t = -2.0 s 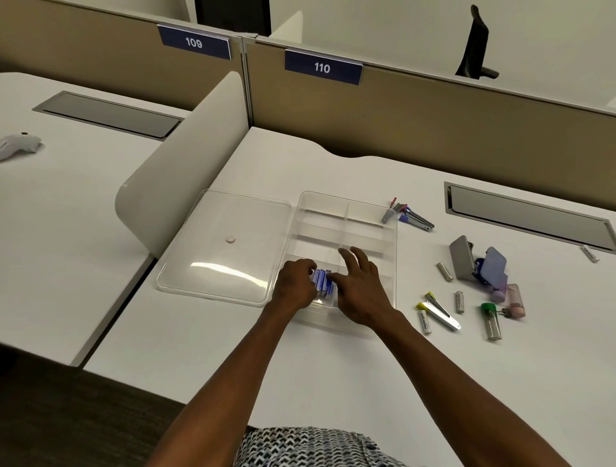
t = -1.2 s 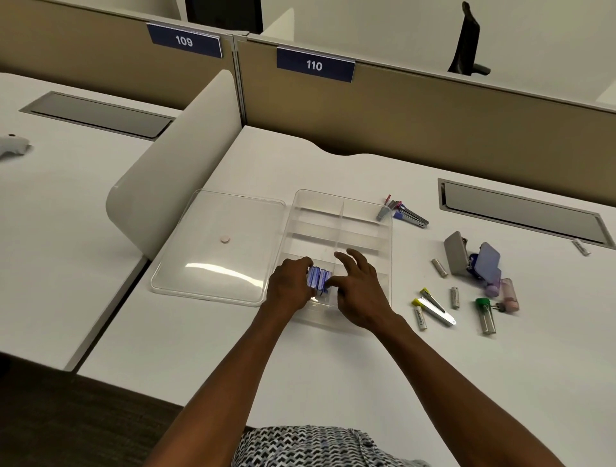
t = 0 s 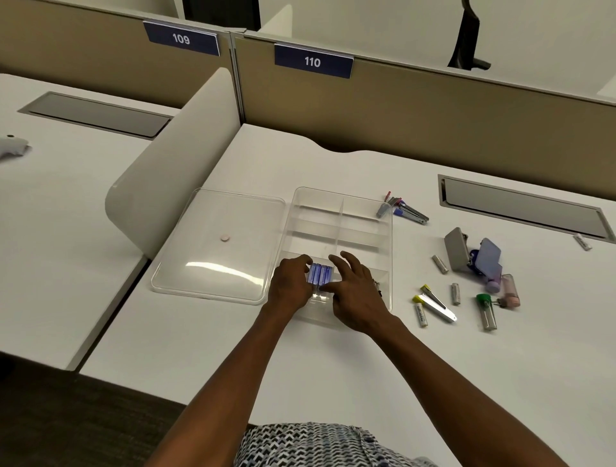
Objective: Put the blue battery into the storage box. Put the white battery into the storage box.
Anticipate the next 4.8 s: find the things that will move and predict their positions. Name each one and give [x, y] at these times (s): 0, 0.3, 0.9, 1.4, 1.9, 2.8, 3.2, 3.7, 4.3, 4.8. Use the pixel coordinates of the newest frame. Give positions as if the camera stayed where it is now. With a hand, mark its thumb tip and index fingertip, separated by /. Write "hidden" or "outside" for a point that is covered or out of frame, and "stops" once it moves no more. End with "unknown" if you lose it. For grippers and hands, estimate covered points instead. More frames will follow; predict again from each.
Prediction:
white battery: [421, 315] [421, 315] [421, 315] [421, 315] [428, 312] [428, 314] [426, 307] [435, 305] [436, 304] [435, 300]
white battery: [455, 294] [455, 294] [455, 294] [455, 294] [455, 294] [459, 289] [452, 288] [442, 310] [442, 311] [443, 306]
white battery: [440, 264] [440, 264] [440, 264] [440, 264] [440, 264] [440, 264] [440, 264] [440, 264] [435, 264] [454, 296]
left hand: [320, 284]/[310, 263] [321, 286]/[311, 265] [329, 281]/[319, 260] [391, 312]/[391, 298] [433, 342]/[432, 321] [434, 320]/[437, 314] [430, 313]/[437, 305] [442, 314]/[443, 304] [443, 308]/[441, 298] [443, 307]/[443, 295]
right hand: [337, 293]/[317, 285] [339, 293]/[319, 284] [348, 299]/[342, 284] [426, 318]/[433, 314] [431, 318]/[433, 321] [453, 294]/[459, 285] [451, 296]/[455, 290] [462, 304]/[459, 298] [438, 282]/[436, 268] [456, 302]/[456, 288]

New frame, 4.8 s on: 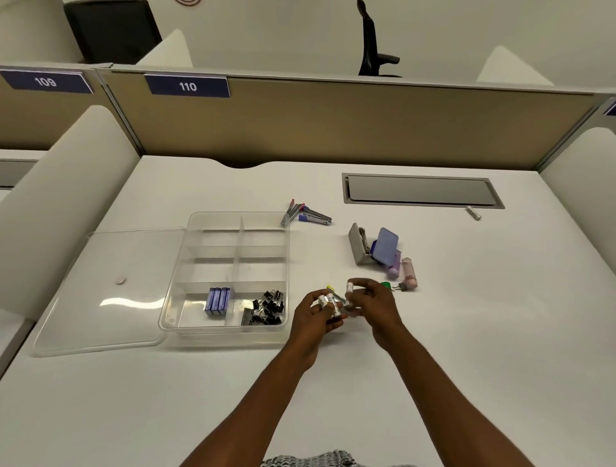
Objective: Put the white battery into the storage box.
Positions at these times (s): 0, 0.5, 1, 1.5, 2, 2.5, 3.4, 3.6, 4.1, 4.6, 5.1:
white battery: [324, 301] [336, 310] [299, 298] [255, 284] [252, 259] [248, 273] [254, 279] stops
white battery: [334, 305] [341, 311] [303, 298] [257, 282] [253, 258] [249, 272] [255, 278] stops
white battery: [349, 292] [344, 308] [305, 294] [260, 279] [255, 256] [249, 271] [255, 277] stops
left hand: [333, 306]/[334, 294] [334, 317]/[339, 300] [296, 300]/[305, 300] [261, 278]/[255, 278] [233, 285]/[224, 273] [235, 293]/[228, 279] [237, 295]/[228, 281] [237, 293]/[229, 278] [287, 290]/[279, 272] [352, 299]/[349, 280] [407, 275]/[403, 255]
right hand: [349, 298]/[349, 284] [342, 315]/[343, 301] [299, 292]/[301, 290] [253, 278]/[247, 279] [249, 264]/[245, 257] [250, 271]/[249, 264] [267, 259]/[258, 257] [278, 262]/[269, 258] [308, 282]/[303, 278] [403, 284]/[403, 281] [445, 266]/[451, 253]

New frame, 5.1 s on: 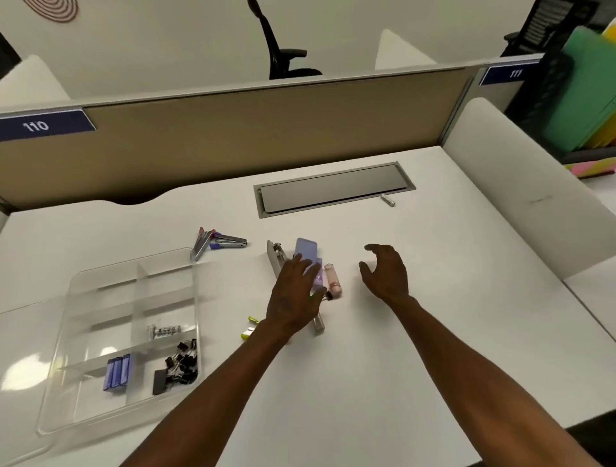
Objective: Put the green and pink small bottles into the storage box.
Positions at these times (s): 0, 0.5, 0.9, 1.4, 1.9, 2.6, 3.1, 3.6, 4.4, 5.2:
white battery: [388, 200] [388, 200] [378, 207] [349, 240] [283, 284] [190, 322] [157, 310] [158, 329] stops
left hand: [323, 288]/[317, 266] [336, 270]/[330, 249] [335, 265]/[327, 246] [338, 282]/[328, 259] [283, 304]/[269, 271] [180, 346]/[167, 322] [150, 362]/[137, 342] [151, 366]/[138, 341] [153, 361]/[140, 341] [209, 339]/[209, 329]
right hand: [363, 265]/[367, 250] [377, 219]/[385, 201] [379, 215]/[381, 208] [353, 245]/[355, 235] [281, 292]/[280, 277] [185, 323]/[185, 319] [148, 312]/[156, 310] [163, 329]/[158, 324] [196, 338]/[182, 334] [309, 324]/[317, 307]

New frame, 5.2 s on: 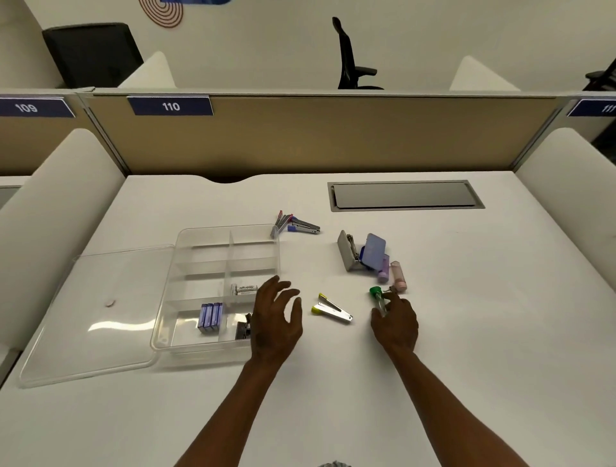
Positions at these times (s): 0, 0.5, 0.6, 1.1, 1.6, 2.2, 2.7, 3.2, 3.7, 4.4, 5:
small green-capped bottle: [379, 300] [328, 296] [313, 297] [204, 278] [216, 283] stops
small pink bottle: [398, 276] [398, 276] [398, 276] [398, 276] [398, 276] [398, 276] [398, 276] [396, 270] [386, 281] [236, 291] [207, 280]
left hand: [296, 300]/[296, 292] [329, 302]/[322, 284] [316, 301]/[308, 283] [206, 276]/[198, 270] [220, 283]/[210, 274] [215, 284]/[211, 280] [221, 288]/[218, 283] [267, 300]/[266, 290] [265, 308]/[264, 298] [235, 290]/[229, 284] [210, 279]/[199, 276]
right hand: [375, 310]/[383, 297] [324, 308]/[326, 295] [310, 311]/[312, 295] [256, 339]/[254, 308] [260, 354]/[242, 319] [260, 359]/[241, 318] [282, 335]/[287, 295] [393, 287]/[396, 274] [375, 284]/[377, 273] [240, 321]/[245, 286] [242, 324]/[246, 300]

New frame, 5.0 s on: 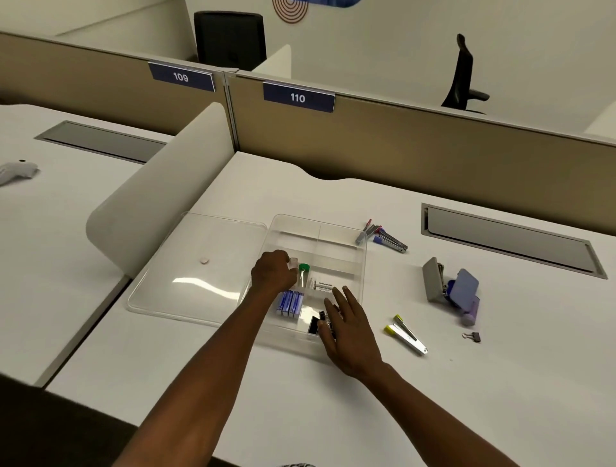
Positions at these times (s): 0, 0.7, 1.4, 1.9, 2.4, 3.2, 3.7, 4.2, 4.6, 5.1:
small purple bottle: [470, 313] [470, 313] [470, 313] [470, 313] [480, 313] [307, 269] [288, 257] [288, 262] [288, 264] [285, 269]
left hand: [297, 267]/[286, 261] [295, 274]/[288, 267] [338, 308]/[328, 293] [351, 312]/[339, 292] [361, 313]/[358, 293] [316, 269]/[310, 270] [291, 249]/[282, 257] [287, 262]/[284, 266] [287, 267]/[285, 266] [316, 285]/[315, 275]
right hand: [322, 320]/[327, 298] [322, 321]/[327, 298] [382, 329]/[392, 303] [456, 332]/[464, 319] [482, 312]/[479, 305] [338, 319]/[339, 298] [336, 324]/[332, 312] [336, 324]/[331, 312] [336, 325]/[331, 314] [346, 327]/[345, 306]

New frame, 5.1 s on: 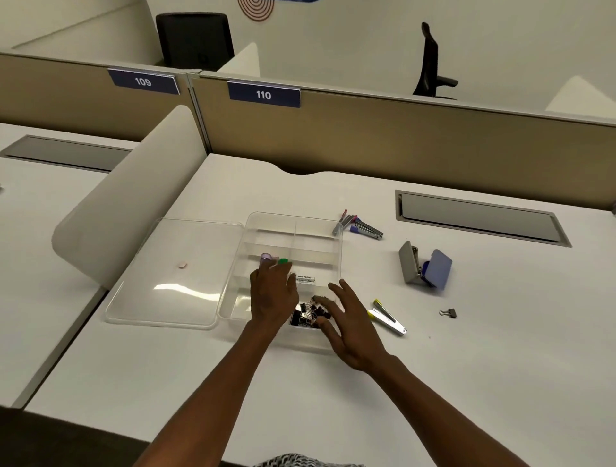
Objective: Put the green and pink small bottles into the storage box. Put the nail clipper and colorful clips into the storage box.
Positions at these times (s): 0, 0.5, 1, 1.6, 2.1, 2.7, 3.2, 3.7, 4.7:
yellow-tipped metal nail clipper: [384, 317] [383, 317] [374, 304] [335, 284] [314, 260] [311, 231] [302, 236] stops
left hand: [293, 278]/[292, 268] [340, 314]/[336, 300] [342, 313]/[338, 299] [325, 283]/[327, 276] [308, 256]/[313, 254] [306, 248]/[313, 232] [297, 256]/[293, 243] [300, 264]/[294, 247] [307, 264]/[300, 247]
right hand: [325, 316]/[323, 295] [383, 332]/[388, 313] [363, 316]/[373, 305] [333, 291]/[335, 278] [317, 257]/[327, 245] [317, 231]/[316, 228] [306, 239]/[308, 238] [311, 243]/[310, 239] [359, 227]/[360, 219]

